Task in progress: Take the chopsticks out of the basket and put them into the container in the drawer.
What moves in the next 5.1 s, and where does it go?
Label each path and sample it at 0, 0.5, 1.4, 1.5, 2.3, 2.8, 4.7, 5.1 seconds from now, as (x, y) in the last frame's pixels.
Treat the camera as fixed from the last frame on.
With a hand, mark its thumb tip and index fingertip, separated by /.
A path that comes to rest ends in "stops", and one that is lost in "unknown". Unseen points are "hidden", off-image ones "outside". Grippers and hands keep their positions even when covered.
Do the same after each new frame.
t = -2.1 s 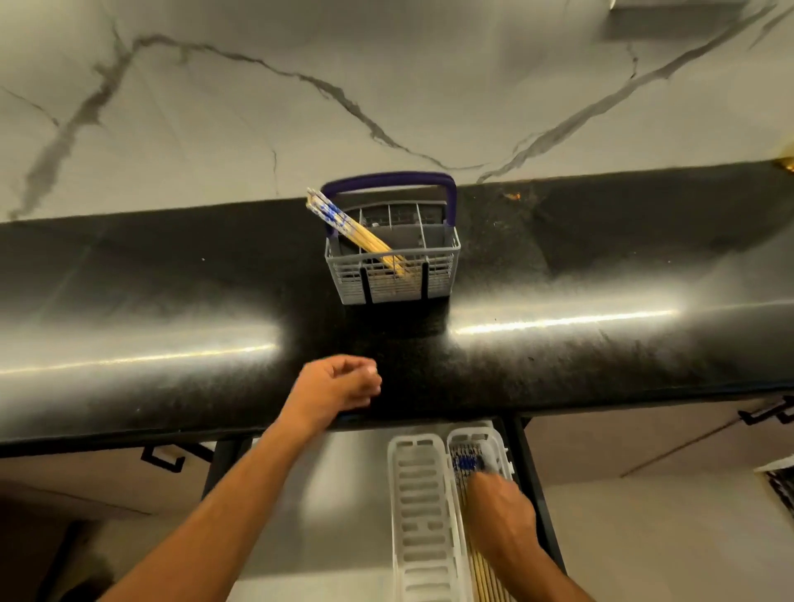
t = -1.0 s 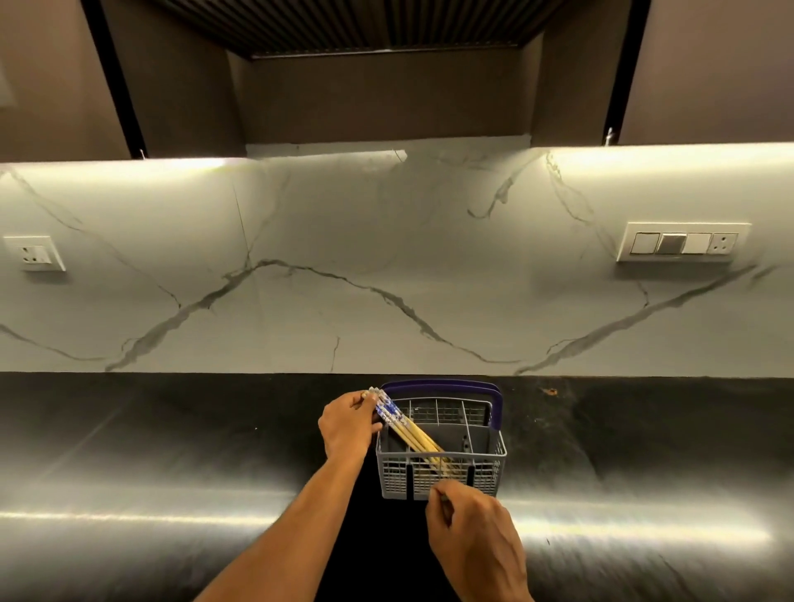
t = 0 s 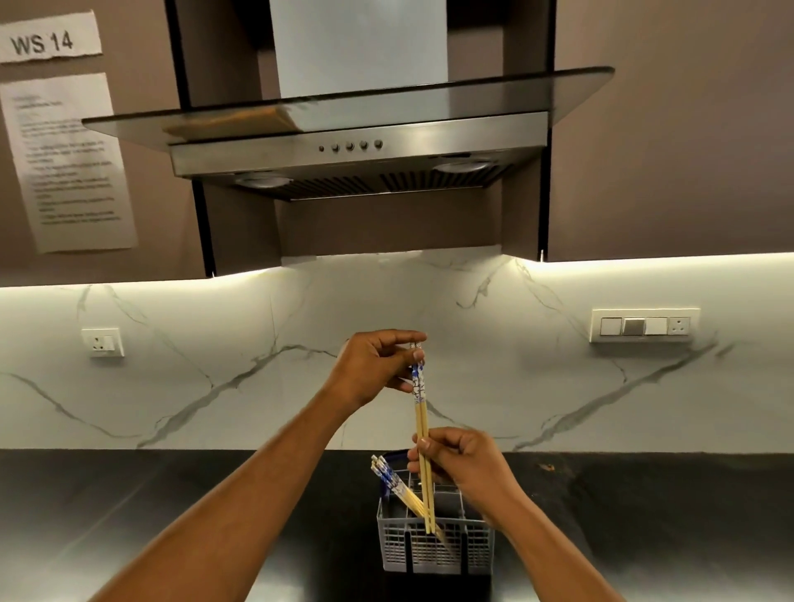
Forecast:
pair of wooden chopsticks with blue-white tops: (423, 437) (413, 601) outside outside outside outside stops
left hand: (415, 356)/(422, 338) (406, 503)/(414, 485) outside outside outside outside unknown
right hand: (424, 446)/(414, 443) outside/(400, 601) outside outside outside outside unknown

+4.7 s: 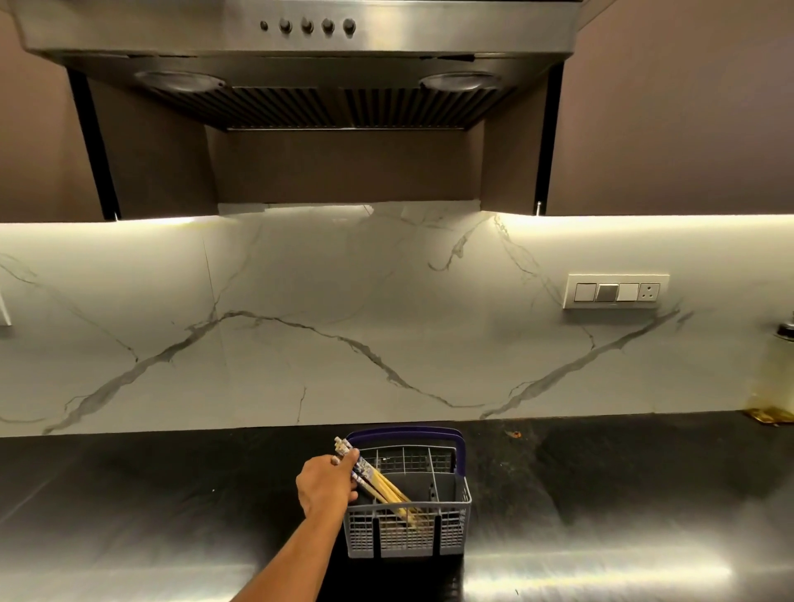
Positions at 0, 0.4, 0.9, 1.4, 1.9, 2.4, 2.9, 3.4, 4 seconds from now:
pair of wooden chopsticks with blue-white tops: hidden hidden (382, 404) (364, 413) (380, 463) outside outside outside outside

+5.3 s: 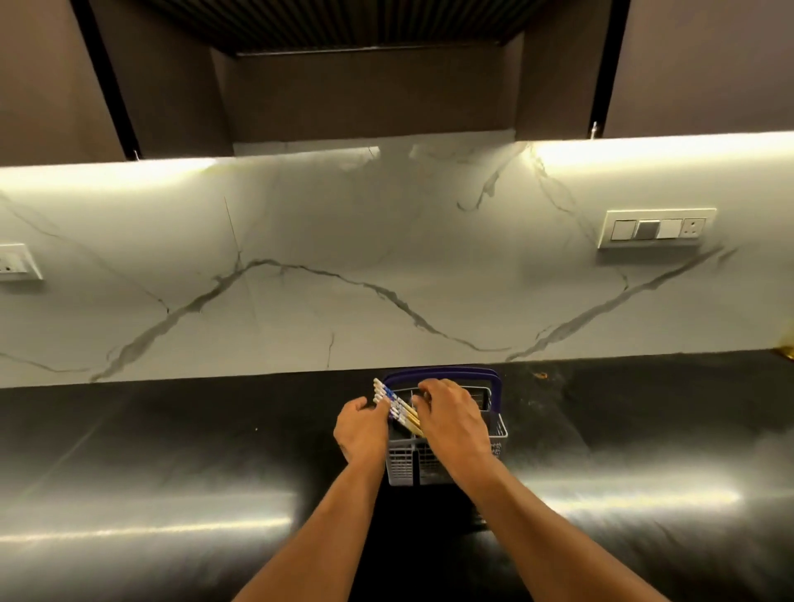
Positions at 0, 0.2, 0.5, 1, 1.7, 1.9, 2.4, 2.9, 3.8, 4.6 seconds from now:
pair of wooden chopsticks with blue-white tops: hidden hidden (413, 424) (424, 330) (438, 338) (440, 391) outside outside outside hidden
left hand: (382, 401)/(373, 401) (384, 402)/(387, 407) (381, 395)/(384, 397) (405, 276)/(404, 278) (428, 243)/(434, 225) (434, 300)/(440, 282) outside outside outside (430, 582)/(432, 570)
right hand: (416, 392)/(418, 385) (412, 401)/(412, 407) (409, 410)/(409, 414) (410, 328)/(408, 335) (436, 324)/(428, 321) (437, 376)/(430, 375) outside outside outside (449, 589)/(451, 578)

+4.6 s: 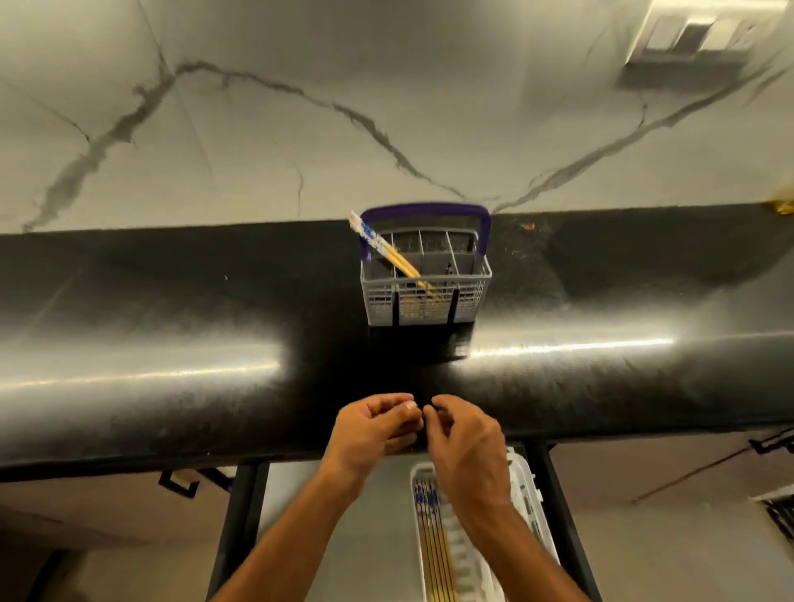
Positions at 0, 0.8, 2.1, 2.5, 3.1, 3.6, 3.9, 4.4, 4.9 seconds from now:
pair of wooden chopsticks with blue-white tops: hidden (386, 253) (407, 54) (429, 107) (454, 492) (452, 570) stops
left hand: (408, 399)/(410, 390) (364, 226)/(369, 234) outside outside (442, 400)/(446, 387) (429, 490)/(427, 473) (400, 495)/(400, 475) stops
right hand: (426, 404)/(428, 396) (395, 234)/(391, 243) (402, 41)/(396, 34) (425, 96)/(421, 92) (451, 473)/(448, 470) (455, 543)/(451, 550) (454, 538)/(453, 537) stops

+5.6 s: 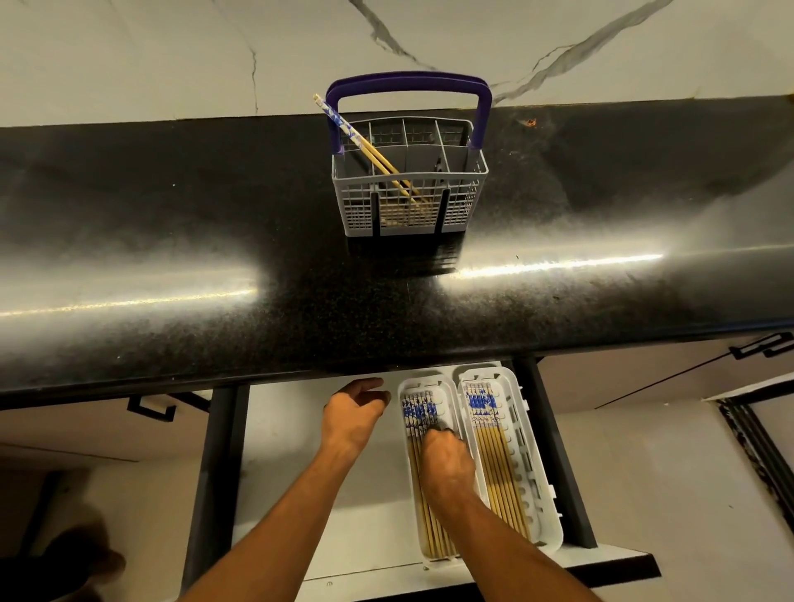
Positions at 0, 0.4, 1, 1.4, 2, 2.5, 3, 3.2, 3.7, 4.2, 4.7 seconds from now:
pair of wooden chopsticks with blue-white tops: (368, 149) (368, 149) (368, 149) (368, 149) (378, 153) (357, 88) outside outside outside outside outside
left hand: (384, 400)/(382, 385) (400, 367)/(399, 353) outside (331, 103)/(324, 118) (338, 101)/(320, 88) outside outside outside unknown
right hand: (432, 453)/(428, 445) (420, 408)/(416, 396) outside (371, 85)/(372, 85) (415, 83)/(412, 88) (406, 78)/(406, 68) outside outside outside outside unknown

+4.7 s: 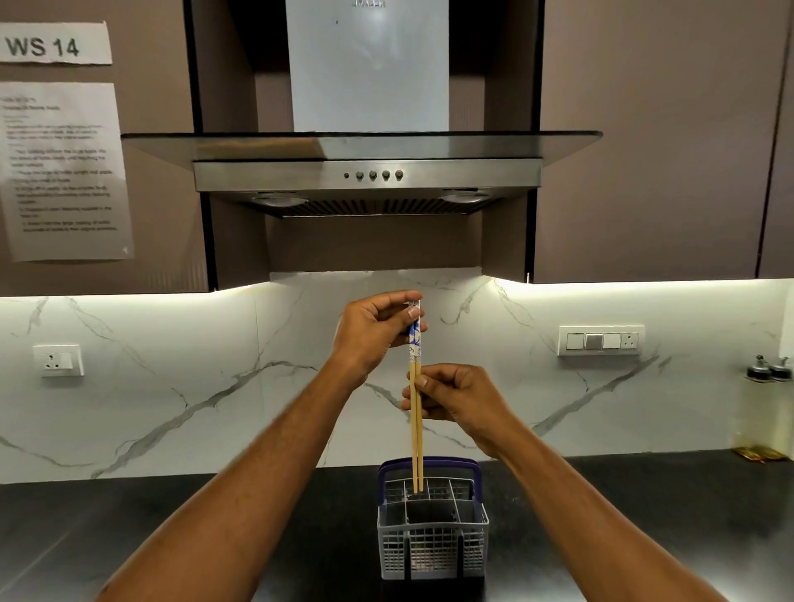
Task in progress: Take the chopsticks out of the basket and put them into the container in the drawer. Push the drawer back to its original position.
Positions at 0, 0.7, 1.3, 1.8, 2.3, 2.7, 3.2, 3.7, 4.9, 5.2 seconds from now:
pair of wooden chopsticks with blue-white tops: (417, 396) (424, 413) outside outside outside outside outside hidden hidden hidden
left hand: (412, 311)/(417, 296) (417, 333)/(419, 315) outside outside outside outside outside outside outside outside
right hand: (422, 380)/(407, 381) (424, 402)/(414, 400) outside outside outside outside outside outside outside outside

